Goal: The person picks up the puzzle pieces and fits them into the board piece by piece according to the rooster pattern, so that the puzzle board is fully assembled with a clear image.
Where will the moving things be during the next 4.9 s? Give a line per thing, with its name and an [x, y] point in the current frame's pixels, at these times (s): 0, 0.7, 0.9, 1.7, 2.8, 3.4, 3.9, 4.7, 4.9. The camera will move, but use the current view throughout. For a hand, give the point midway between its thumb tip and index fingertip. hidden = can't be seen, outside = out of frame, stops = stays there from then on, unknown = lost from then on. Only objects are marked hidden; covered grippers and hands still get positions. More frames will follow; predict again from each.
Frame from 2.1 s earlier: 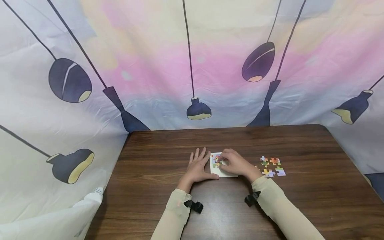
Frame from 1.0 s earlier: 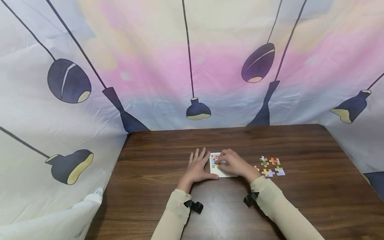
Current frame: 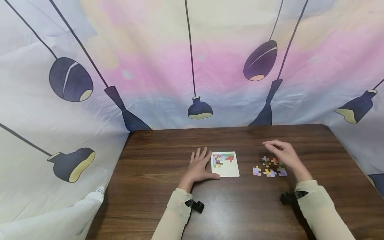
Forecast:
green center puzzle piece: [266, 161] [266, 161] [266, 161] [266, 161] [265, 159] [260, 159] [248, 160] [233, 163] [230, 163]
right hand: [260, 145] [270, 155] [269, 155] [265, 162] [263, 161] [258, 160] [247, 161] [231, 163] [228, 163]

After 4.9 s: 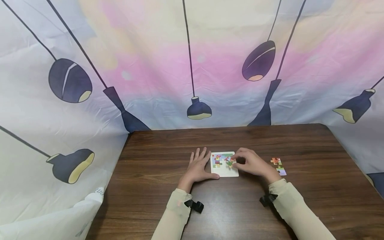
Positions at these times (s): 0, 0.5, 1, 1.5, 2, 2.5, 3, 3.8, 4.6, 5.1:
red-orange rooster tail puzzle piece: [276, 161] [276, 161] [276, 161] [276, 161] [276, 161] [276, 161] [276, 161] [275, 160] [273, 158] [269, 157]
right hand: [227, 163] [221, 164] [220, 164] [220, 164] [247, 156] [270, 156] [278, 159] [275, 162] [273, 160] [268, 159]

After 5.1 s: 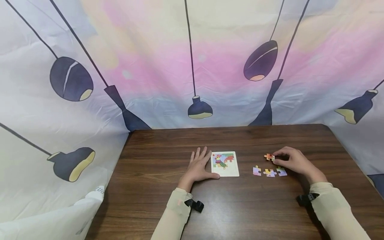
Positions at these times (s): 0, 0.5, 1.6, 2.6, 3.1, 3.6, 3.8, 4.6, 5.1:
red-orange rooster tail puzzle piece: [269, 157] [259, 157] [244, 159] [233, 161] [230, 163] stops
right hand: [269, 159] [258, 159] [243, 161] [232, 163] [229, 165] [229, 165] [228, 165] [246, 161] [254, 169]

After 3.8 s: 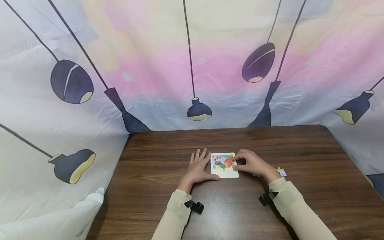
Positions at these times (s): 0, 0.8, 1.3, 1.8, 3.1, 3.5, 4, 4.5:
lavender and pink corner puzzle piece: [257, 175] [257, 175] [257, 175] [256, 172] [250, 171] [244, 170] [234, 170] [225, 170]
right hand: [228, 166] [245, 161] [254, 169] [255, 173] [248, 173] [242, 172] [230, 172] [221, 171]

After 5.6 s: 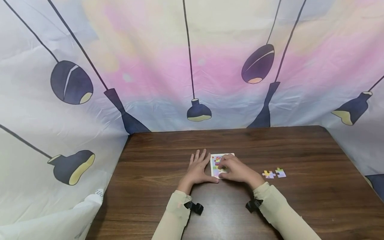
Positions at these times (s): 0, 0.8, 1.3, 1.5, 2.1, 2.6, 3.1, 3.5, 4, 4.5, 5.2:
yellow and lavender puzzle piece: [269, 175] [269, 175] [269, 175] [269, 175] [269, 175] [268, 174] [265, 173] [253, 171] [235, 170] [225, 172] [223, 172]
right hand: [214, 174] [221, 170] [247, 168] [255, 169] [268, 175] [267, 177] [263, 176] [251, 172] [233, 173] [223, 173] [221, 174]

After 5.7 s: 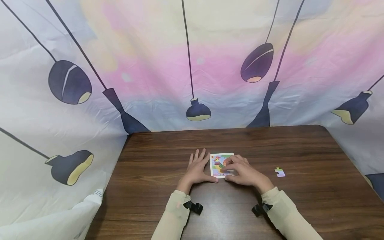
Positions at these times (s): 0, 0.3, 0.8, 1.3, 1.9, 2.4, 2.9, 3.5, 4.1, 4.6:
lavender and green corner puzzle piece: [280, 172] [280, 172] [280, 172] [280, 172] [279, 172] [279, 173] [273, 171] [248, 169] [232, 172] [230, 172]
right hand: [219, 175] [234, 167] [273, 168] [278, 174] [277, 174] [277, 175] [272, 174] [247, 171] [230, 173] [228, 173]

